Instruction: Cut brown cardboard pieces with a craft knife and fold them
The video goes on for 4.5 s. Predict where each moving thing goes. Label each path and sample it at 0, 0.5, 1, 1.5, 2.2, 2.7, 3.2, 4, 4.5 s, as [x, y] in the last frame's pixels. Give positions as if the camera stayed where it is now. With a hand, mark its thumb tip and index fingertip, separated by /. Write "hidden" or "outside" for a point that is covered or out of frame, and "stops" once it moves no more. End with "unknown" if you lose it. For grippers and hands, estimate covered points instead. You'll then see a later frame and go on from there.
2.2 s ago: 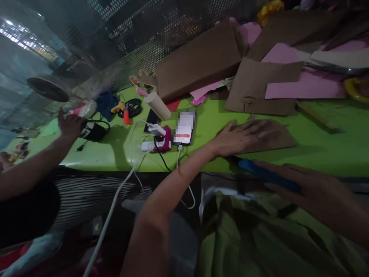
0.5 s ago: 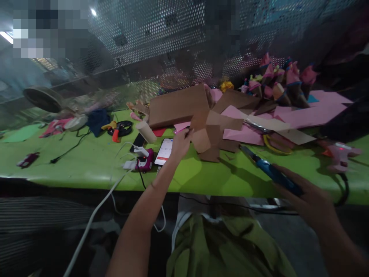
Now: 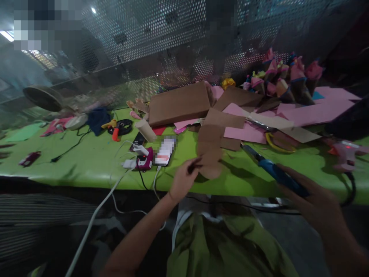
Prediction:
blue craft knife: [276, 172] [277, 171] [278, 177] [277, 200] [273, 201] [277, 199] [276, 200] [261, 200] [260, 201]
brown cardboard piece: [210, 154] [211, 162] [206, 160] [208, 160] [207, 161] [208, 160] [209, 159] [207, 159] [211, 160]
left hand: [198, 167]/[202, 158] [208, 192]/[212, 178] [214, 183]/[216, 166] [216, 177]/[221, 166] [216, 176]/[220, 163] [224, 177]/[232, 166] [227, 181]/[236, 170] [227, 175]/[234, 166] [219, 170]/[230, 165]
right hand: [278, 183]/[276, 167] [277, 183]/[277, 167] [277, 187]/[274, 171] [279, 208]/[270, 191] [278, 210]/[266, 192] [280, 207]/[268, 189] [278, 208]/[266, 190] [264, 205]/[251, 188] [261, 206]/[249, 189]

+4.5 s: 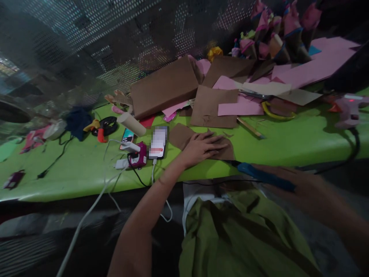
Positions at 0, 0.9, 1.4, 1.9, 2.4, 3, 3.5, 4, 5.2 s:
blue craft knife: [262, 175] [258, 172] [261, 173] [255, 175] [270, 168] [274, 156] [270, 156] hidden hidden
brown cardboard piece: [208, 144] [210, 145] [211, 146] [211, 146] [212, 146] [209, 140] [191, 142] [194, 145] [197, 149]
left hand: [217, 152]/[227, 145] [219, 151]/[228, 145] [220, 157]/[230, 147] [221, 157]/[231, 147] [218, 154]/[229, 136] [214, 138]/[218, 128] [179, 131]/[177, 119] [189, 143]/[180, 124] [188, 142]/[192, 129]
right hand: [264, 181]/[250, 165] [259, 178]/[246, 163] [261, 180]/[247, 165] [255, 182]/[242, 168] [271, 178]/[262, 161] [277, 167]/[270, 151] [276, 168]/[269, 152] unknown

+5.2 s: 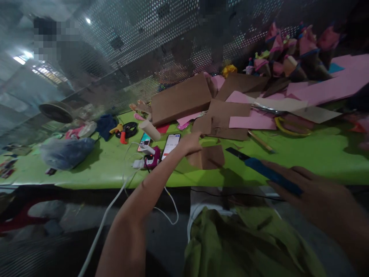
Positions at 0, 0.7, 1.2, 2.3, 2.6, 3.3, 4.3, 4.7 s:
blue craft knife: hidden [252, 179] [274, 185] [293, 185] [293, 185] [294, 186] [283, 187] [266, 184]
brown cardboard piece: [208, 157] [222, 154] [236, 160] [235, 155] stops
left hand: [199, 149]/[204, 138] [197, 132]/[204, 132] [218, 160]/[226, 157] [236, 166]/[249, 160] [241, 176]/[252, 163] [243, 181]/[252, 161] [230, 160]/[243, 155] [231, 160]/[243, 155]

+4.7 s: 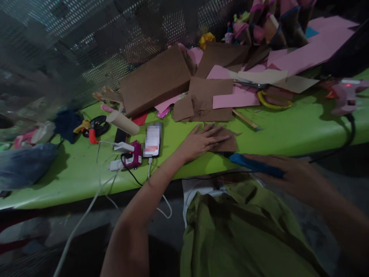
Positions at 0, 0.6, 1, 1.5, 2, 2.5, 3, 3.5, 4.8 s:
blue craft knife: [253, 164] [243, 163] [239, 163] [250, 167] [259, 131] [270, 87] [289, 96] stops
brown cardboard piece: [220, 140] [220, 140] [220, 140] [220, 139] [218, 141] [211, 108] [196, 101] [198, 92] [200, 85]
left hand: [217, 144]/[228, 137] [218, 145]/[228, 138] [218, 144]/[229, 137] [217, 145]/[227, 133] [213, 144]/[212, 135] [214, 116]/[204, 97] [188, 103]/[184, 100] [171, 102]/[169, 96] [198, 96]/[198, 96]
right hand: [255, 169]/[242, 155] [249, 168]/[236, 154] [244, 167]/[231, 154] [252, 172]/[238, 157] unknown

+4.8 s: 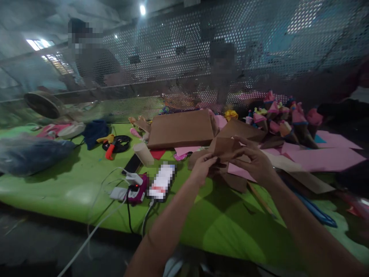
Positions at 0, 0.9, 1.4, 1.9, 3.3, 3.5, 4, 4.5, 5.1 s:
brown cardboard piece: [225, 150] [230, 152] [229, 155] [227, 156] [230, 154] [233, 154] [235, 159] [238, 156] [238, 157]
left hand: [221, 158]/[220, 156] [229, 161]/[229, 160] [223, 163]/[226, 159] [224, 163]/[227, 159] [222, 159]/[226, 162] [222, 158]/[227, 158] [225, 158]/[224, 165] [220, 157]/[219, 153] [220, 157]/[218, 158]
right hand: [228, 159]/[232, 160] [232, 153]/[239, 156] [233, 153]/[239, 159] [230, 157]/[231, 157] [240, 150]/[235, 145] [241, 151]/[236, 147] [243, 158]/[239, 159] [249, 158]/[243, 154] [245, 156]/[248, 155]

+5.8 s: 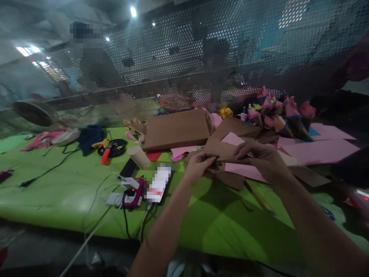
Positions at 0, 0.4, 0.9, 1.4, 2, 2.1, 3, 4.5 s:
brown cardboard piece: [231, 158] [228, 158] [227, 156] [222, 155] stops
left hand: [220, 157]/[217, 157] [213, 152]/[216, 156] [218, 156]/[213, 157] [214, 157]/[215, 156] [217, 157]/[215, 157] [215, 158]/[214, 157] [211, 157]/[213, 155] [215, 155]/[214, 157]
right hand: [236, 158]/[240, 159] [235, 159]/[241, 159] [234, 153]/[231, 152] [228, 151]/[230, 157] [230, 151]/[232, 155] [230, 152]/[231, 156] [226, 155]/[227, 154] [227, 153]/[229, 154]

